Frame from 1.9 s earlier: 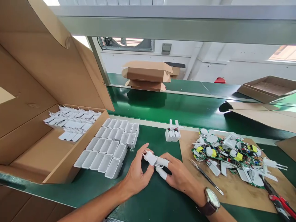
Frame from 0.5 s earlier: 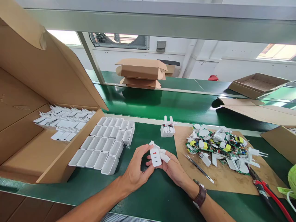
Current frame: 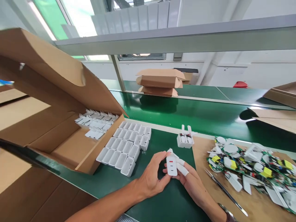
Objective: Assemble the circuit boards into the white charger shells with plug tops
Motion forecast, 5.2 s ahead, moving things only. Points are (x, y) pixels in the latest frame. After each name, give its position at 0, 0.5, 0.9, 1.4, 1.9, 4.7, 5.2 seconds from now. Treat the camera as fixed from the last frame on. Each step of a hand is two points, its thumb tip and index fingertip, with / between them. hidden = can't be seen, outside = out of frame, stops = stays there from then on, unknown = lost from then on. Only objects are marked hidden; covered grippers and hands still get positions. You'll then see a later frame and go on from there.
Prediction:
white charger with plug top: (172, 165) (172, 166) (173, 166) (172, 138) (176, 138) stops
white charger shell: (144, 142) (144, 142) (144, 142) (144, 142) hidden (175, 174) (164, 161)
left hand: (168, 173)/(166, 153) (171, 175)/(166, 153) (170, 174)/(171, 157) (173, 148)/(169, 129) (176, 139)/(173, 124) (173, 188)/(172, 178) (162, 170)/(165, 149)
right hand: (177, 163)/(168, 156) (177, 163)/(168, 156) (178, 165)/(170, 157) (189, 159)/(182, 153) (183, 163)/(178, 157) unknown

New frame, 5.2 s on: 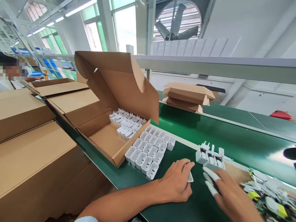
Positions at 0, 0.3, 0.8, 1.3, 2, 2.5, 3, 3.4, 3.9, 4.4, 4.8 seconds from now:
circuit board with white plug top: hidden (200, 178) (202, 178) (218, 172) (208, 176) (206, 176) (204, 176) (203, 175) (203, 175) (204, 176) (206, 175)
left hand: (188, 185)/(194, 163) (185, 179)/(193, 160) (186, 179)/(190, 156) (198, 195)/(194, 163) (188, 173)/(195, 159) (186, 174)/(196, 159) (187, 175)/(198, 163) (188, 176)/(198, 163) (188, 176)/(197, 163) (190, 177)/(198, 165) (188, 175)/(197, 163)
right hand: (221, 186)/(211, 182) (200, 187)/(199, 176) (213, 188)/(205, 174) (224, 182)/(228, 170) (217, 190)/(217, 174) (216, 190)/(214, 170) (217, 192)/(209, 171) (215, 191)/(211, 170) (214, 190)/(212, 170) (212, 190)/(213, 170) (214, 192)/(213, 172)

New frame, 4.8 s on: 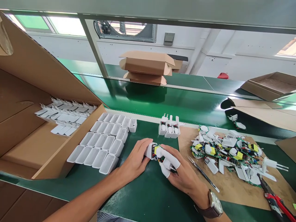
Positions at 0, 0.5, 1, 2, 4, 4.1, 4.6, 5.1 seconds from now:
white charger shell: (152, 151) (152, 152) (152, 152) (149, 153) (144, 155) (143, 153) (144, 152) (145, 151)
circuit board with white plug top: (158, 152) (158, 152) (158, 151) (152, 148) (150, 153) (151, 151) (152, 153) (154, 152)
left hand: (148, 153)/(153, 141) (148, 154)/(154, 142) (148, 155)/(154, 141) (151, 153)/(149, 136) (157, 169)/(143, 135) (153, 159)/(144, 137) (146, 149)/(145, 138) (146, 147)/(146, 138)

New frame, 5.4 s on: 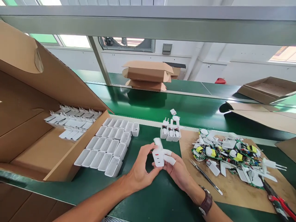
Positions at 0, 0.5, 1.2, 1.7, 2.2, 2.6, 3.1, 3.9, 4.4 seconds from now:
white charger shell: (158, 157) (159, 156) (154, 154) (159, 155) (156, 154) (157, 154) (165, 154) (158, 151) (153, 162)
circuit board with white plug top: (158, 144) (157, 144) (162, 148) (159, 150) (155, 148) (158, 152) (164, 149) (162, 150) (159, 148)
circuit board with white plug top: (175, 116) (175, 116) (175, 116) (175, 116) (166, 113) (221, 144) (219, 148) hidden hidden
left hand: (159, 166)/(153, 144) (157, 163)/(154, 144) (154, 159)/(152, 142) (157, 132)/(163, 124) (170, 112)/(168, 107) (212, 149)/(225, 139) (173, 154)/(172, 135) (156, 166)/(146, 140) (156, 164)/(153, 150)
right hand: (163, 155)/(156, 151) (162, 156)/(155, 154) (159, 158)/(159, 148) (164, 161)/(159, 155) (159, 167)/(157, 159) (157, 165)/(157, 157) (164, 161)/(161, 157) (164, 157)/(158, 152) (166, 166)/(161, 158)

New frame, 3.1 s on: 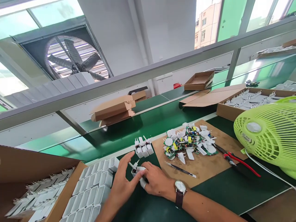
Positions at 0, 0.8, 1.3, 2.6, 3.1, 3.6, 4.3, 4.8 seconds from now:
white charger shell: (138, 172) (134, 173) (130, 186) (139, 187) stops
circuit board with white plug top: (136, 168) (137, 169) (131, 170) (133, 173) stops
metal tweezers: (181, 170) (181, 170) (181, 170) (150, 182) (153, 181) (151, 186) (148, 202) (159, 181)
left hand: (139, 168)/(134, 153) (139, 189)/(121, 169) (134, 187)/(126, 175) (139, 193)/(138, 178) (138, 192)/(137, 182) (139, 191)/(138, 178) stops
right hand: (143, 179)/(139, 176) (140, 175)/(133, 174) (140, 182)/(136, 177) (145, 184)/(139, 182) (145, 183)/(143, 184) (143, 186)/(139, 187) (144, 198)/(133, 194) (153, 180)/(148, 181)

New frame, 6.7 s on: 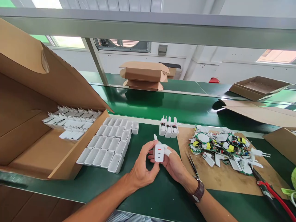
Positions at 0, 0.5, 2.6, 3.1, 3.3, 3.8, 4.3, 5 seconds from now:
white charger shell: (159, 153) (158, 153) (157, 130) stops
circuit board with white plug top: (156, 139) (157, 139) (157, 125) stops
bunch of white chargers: (71, 134) (71, 134) (71, 133) (71, 136) (71, 137) (53, 138) (156, 168) (156, 173)
left hand: (155, 161)/(153, 142) (156, 159)/(153, 141) (83, 139)/(67, 115) (76, 143)/(69, 119) (76, 144)/(69, 117) (74, 142)/(30, 99) (161, 189)/(165, 141) (144, 178)/(142, 145)

